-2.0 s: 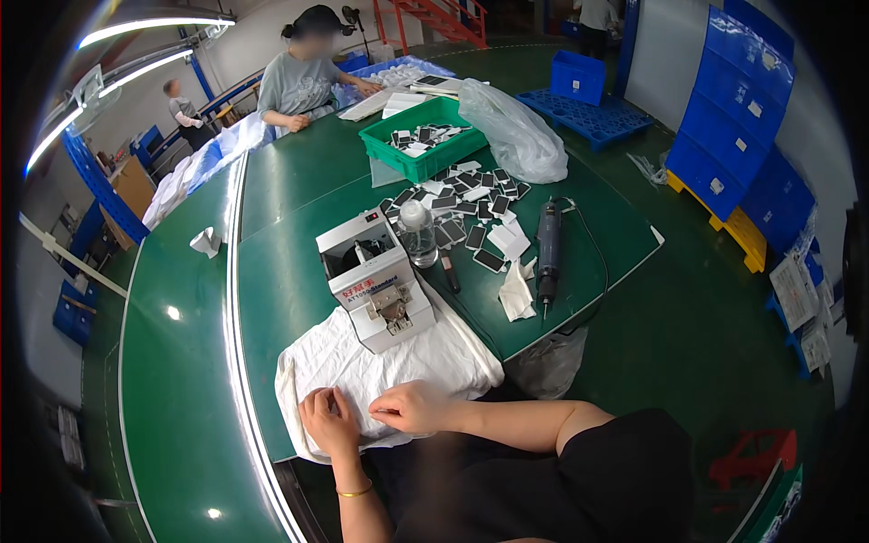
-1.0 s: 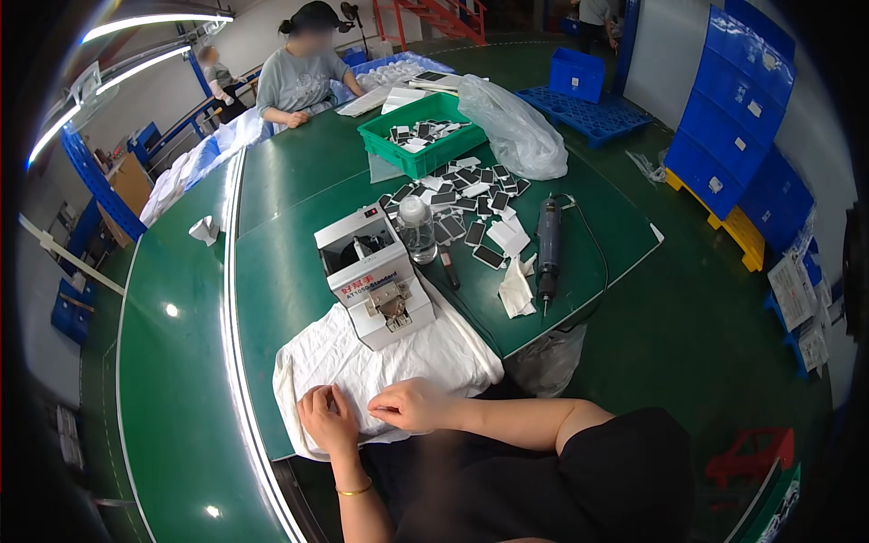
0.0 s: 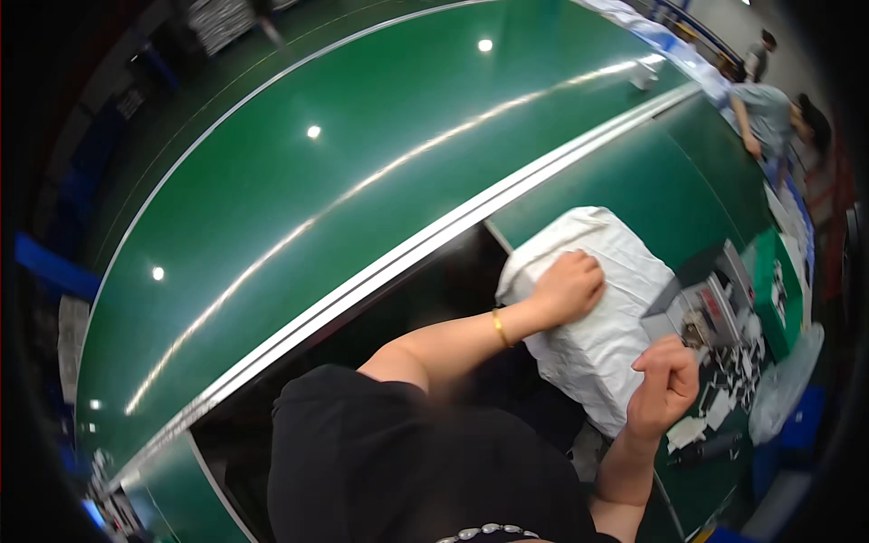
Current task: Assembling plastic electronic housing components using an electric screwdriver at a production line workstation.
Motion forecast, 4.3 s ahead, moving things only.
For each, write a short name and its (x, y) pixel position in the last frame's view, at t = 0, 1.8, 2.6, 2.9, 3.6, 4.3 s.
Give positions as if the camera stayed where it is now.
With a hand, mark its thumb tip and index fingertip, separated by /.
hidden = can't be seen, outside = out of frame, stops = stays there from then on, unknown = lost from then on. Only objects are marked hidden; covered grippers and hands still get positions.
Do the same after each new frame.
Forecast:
left hand: (599, 288)/(592, 285) (592, 282)/(588, 279) (588, 280)/(583, 278) stops

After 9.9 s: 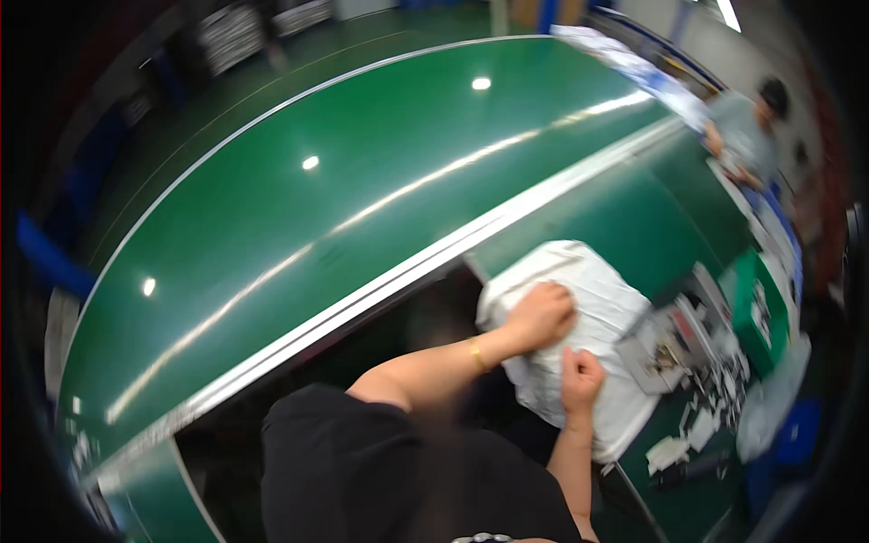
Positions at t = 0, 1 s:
right hand: (564, 349)/(571, 373) (506, 404)/(511, 412)

